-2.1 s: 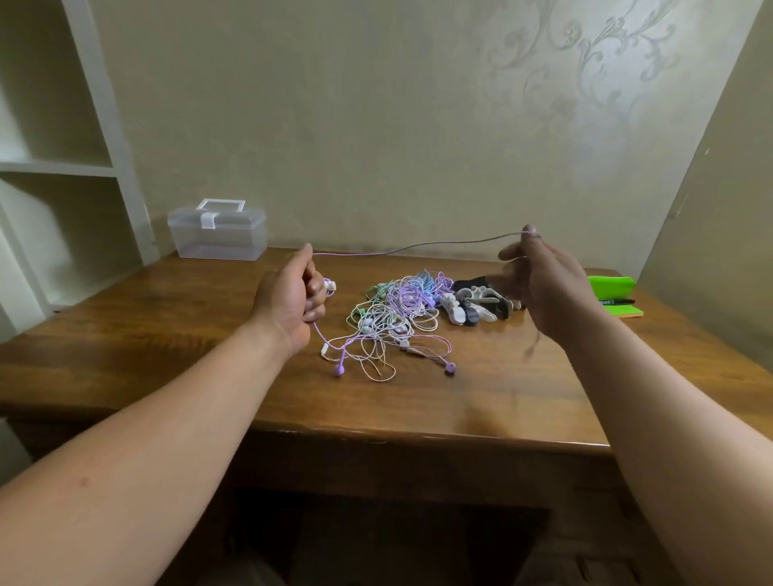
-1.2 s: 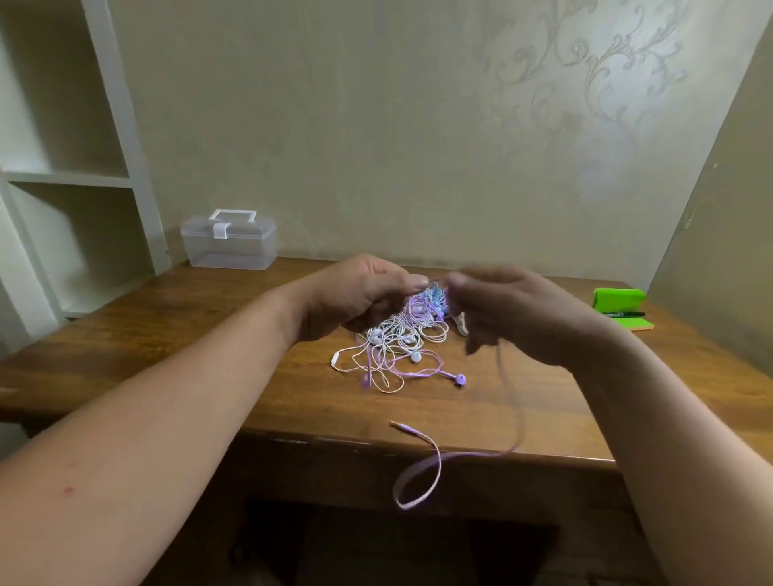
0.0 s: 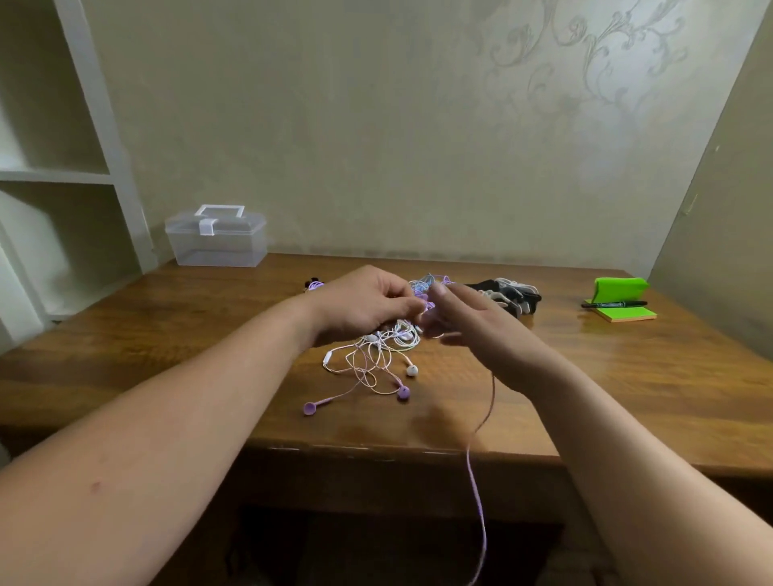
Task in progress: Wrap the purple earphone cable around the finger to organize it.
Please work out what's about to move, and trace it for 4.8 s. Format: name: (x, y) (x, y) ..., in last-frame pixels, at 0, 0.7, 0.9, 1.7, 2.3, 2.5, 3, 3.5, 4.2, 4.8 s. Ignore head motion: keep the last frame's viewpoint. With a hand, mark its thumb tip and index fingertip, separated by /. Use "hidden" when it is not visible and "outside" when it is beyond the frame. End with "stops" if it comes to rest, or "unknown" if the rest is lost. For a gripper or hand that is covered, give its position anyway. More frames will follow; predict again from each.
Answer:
purple earphones: (428, 302) (433, 304) (450, 361) (441, 351) (430, 301) (437, 307) (414, 286) (412, 287) (423, 307) (414, 278)
left hand: (421, 304)/(415, 324) (413, 295)/(405, 313) (425, 300)/(423, 314) (424, 309)/(429, 317) (425, 306)/(437, 313) (436, 312)/(449, 307) (415, 290)/(425, 272) (412, 295)/(413, 264) (413, 320)/(439, 312) (413, 289)/(425, 263)
right hand: (433, 286)/(422, 311) (472, 297)/(466, 322) (428, 279)/(425, 315) (423, 290)/(421, 274) (435, 282)/(442, 295) (441, 278)/(448, 293) (429, 297)/(414, 293) (424, 310)/(412, 315) (437, 295)/(435, 288) (424, 292)/(413, 295)

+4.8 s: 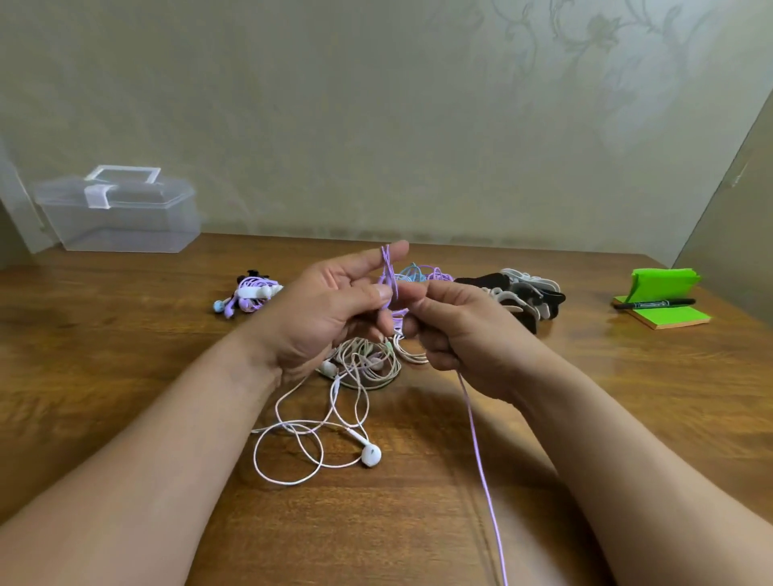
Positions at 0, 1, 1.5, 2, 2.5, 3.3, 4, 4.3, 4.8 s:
purple earphones: (389, 278) (413, 309) (376, 252) (404, 310) (414, 333) (409, 318) (429, 334) (423, 303) (375, 262)
left hand: (388, 296)/(407, 253) (399, 340)/(439, 303) (370, 278)/(386, 225) (386, 323)/(420, 312) (395, 354)/(441, 340) (396, 336)/(431, 329) (422, 343)/(452, 341) (425, 313)/(444, 283) (377, 285)/(385, 251)
right hand: (405, 299)/(389, 304) (429, 286)/(428, 296) (385, 332)/(365, 341) (422, 300)/(428, 301) (430, 289)/(436, 282) (428, 291)/(426, 288) (435, 281)/(433, 282) (417, 294)/(409, 303) (400, 322)/(386, 339)

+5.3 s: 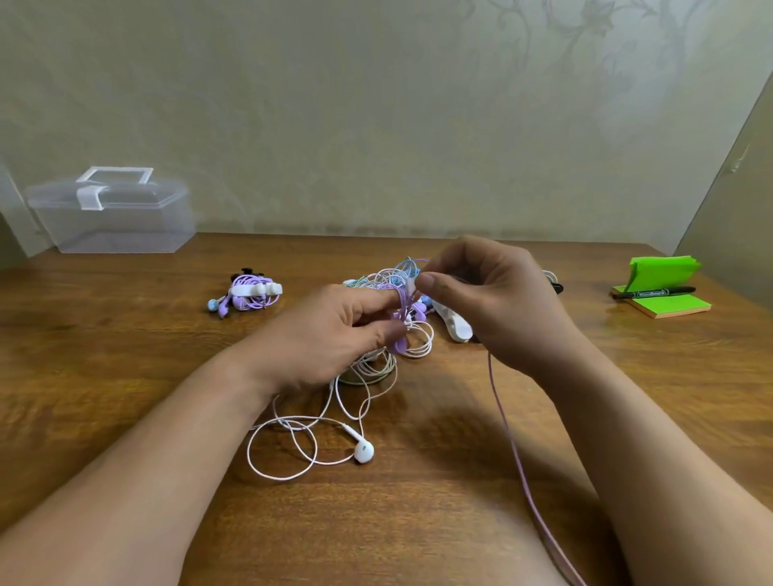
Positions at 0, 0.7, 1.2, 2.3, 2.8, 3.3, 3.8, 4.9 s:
purple earphones: (402, 308) (377, 270) (413, 316) (423, 316) (379, 258) (408, 271) (369, 258) (358, 253)
white cable clip: (453, 323) (453, 323) (453, 323) (453, 323) (453, 323) (453, 323) (453, 323) (432, 276)
left hand: (405, 326)/(428, 314) (376, 294)/(387, 247) (401, 340)/(423, 343) (414, 344)/(428, 356) (379, 277)/(393, 228) (382, 308)/(419, 278) (372, 273)/(383, 233) (357, 261)/(388, 250)
right hand: (422, 283)/(428, 285) (390, 313)/(379, 329) (421, 288)/(427, 301) (443, 267)/(428, 267) (396, 313)/(377, 311) (402, 280)/(416, 291) (502, 233)/(492, 257) (431, 275)/(417, 274)

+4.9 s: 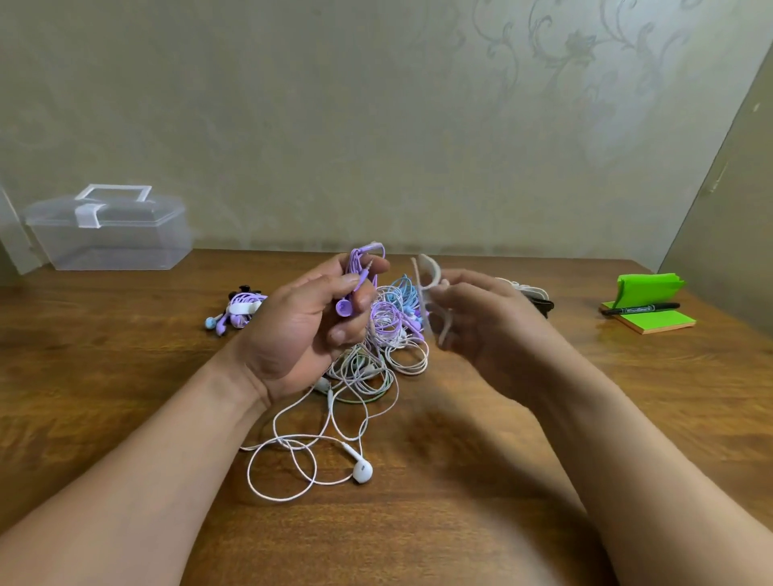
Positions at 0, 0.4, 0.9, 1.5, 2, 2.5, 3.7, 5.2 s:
purple earphones: (359, 273) (369, 277) (369, 280) (372, 279) (382, 290) (395, 299) (391, 316) (376, 310)
white cable clip: (431, 297) (426, 312) (428, 312) (428, 315) (431, 320) (412, 332) (441, 294) (394, 320)
left hand: (357, 281)/(387, 271) (363, 288)/(380, 287) (363, 295)/(383, 292) (367, 294)/(381, 291) (373, 307)/(385, 314) (390, 322)/(388, 335) (399, 296)/(420, 313) (377, 333)/(401, 313)
right hand: (429, 294)/(415, 293) (419, 308)/(426, 305) (421, 306)/(427, 306) (417, 310)/(425, 311) (417, 312)/(427, 313) (403, 315)/(387, 280) (407, 298)/(430, 297) (402, 308)/(400, 299)

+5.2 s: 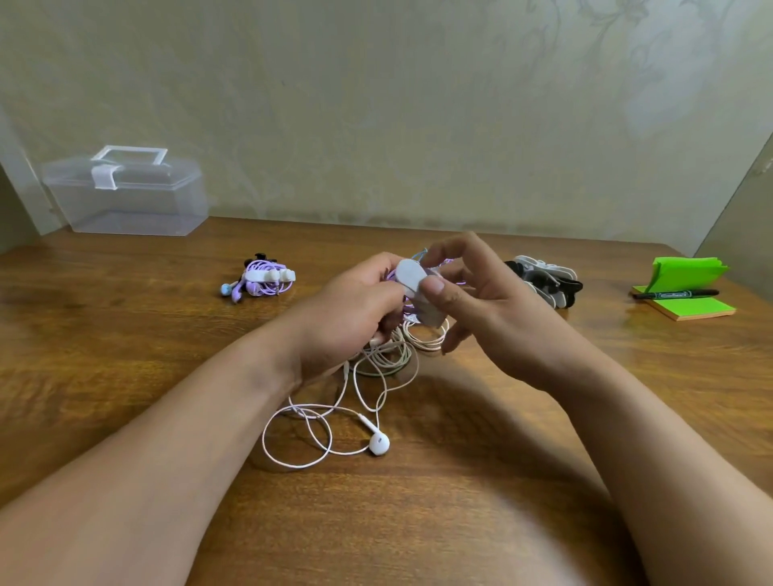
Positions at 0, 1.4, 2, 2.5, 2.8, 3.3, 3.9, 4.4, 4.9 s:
purple earphones: (397, 280) (407, 296) (414, 290) (424, 271) (417, 255) (405, 254) (407, 271) (400, 274) (397, 271)
white cable clip: (418, 290) (409, 302) (416, 307) (417, 279) (395, 264) (419, 251) (409, 274) stops
left hand: (397, 304)/(423, 286) (439, 317)/(430, 284) (432, 288)/(428, 271) (403, 262)/(398, 261) (395, 249)/(383, 256) (387, 252)/(395, 243) (405, 265)/(386, 272) (401, 271)/(387, 280) (410, 272)/(413, 265)
right hand: (426, 279)/(423, 270) (440, 282)/(444, 298) (436, 277)/(438, 293) (460, 261)/(474, 285) (442, 266)/(446, 285) (421, 285)/(431, 302) (425, 287)/(427, 303) (425, 263)/(421, 294) (421, 280)/(418, 296)

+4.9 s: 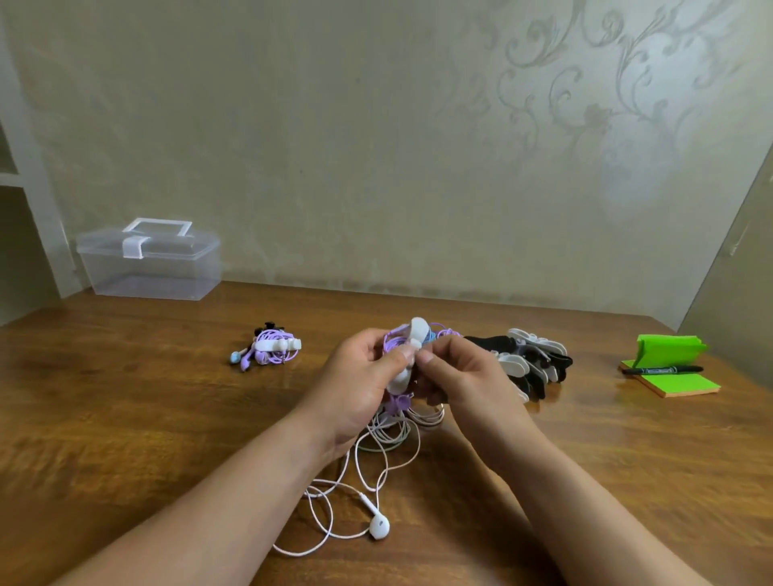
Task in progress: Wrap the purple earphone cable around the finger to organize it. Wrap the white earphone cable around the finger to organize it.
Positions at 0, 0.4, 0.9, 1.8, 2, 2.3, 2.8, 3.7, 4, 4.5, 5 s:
purple earphones: (399, 348) (409, 337) (288, 327) (282, 362) (282, 362) (282, 362) (282, 362) hidden hidden hidden hidden
white earphones: (338, 498) (338, 498) (338, 498) (332, 504) (343, 465) (364, 269) (305, 240) (309, 514) (318, 508) (389, 460) (444, 451)
white cable clip: (409, 353) (427, 333) (299, 330) (289, 358) (289, 358) (289, 358) (289, 358) hidden hidden hidden hidden
left hand: (410, 347)/(413, 339) (425, 338)/(434, 332) (301, 331)/(288, 332) (310, 505)/(328, 470) (330, 431)/(323, 433) (350, 246)/(349, 248) (284, 211)/(295, 182) (358, 338)/(364, 330) (342, 343)/(377, 304) (359, 309)/(375, 295) (425, 319)/(401, 339)
right hand: (420, 355)/(417, 369) (422, 345)/(439, 355) (420, 311)/(422, 321) (400, 353)/(405, 369) (399, 351)/(402, 369) (412, 252)/(333, 295) (455, 314)/(428, 347) (566, 265)/(605, 304) (491, 347)/(501, 359) (398, 400)/(384, 428) (449, 398)/(457, 427)

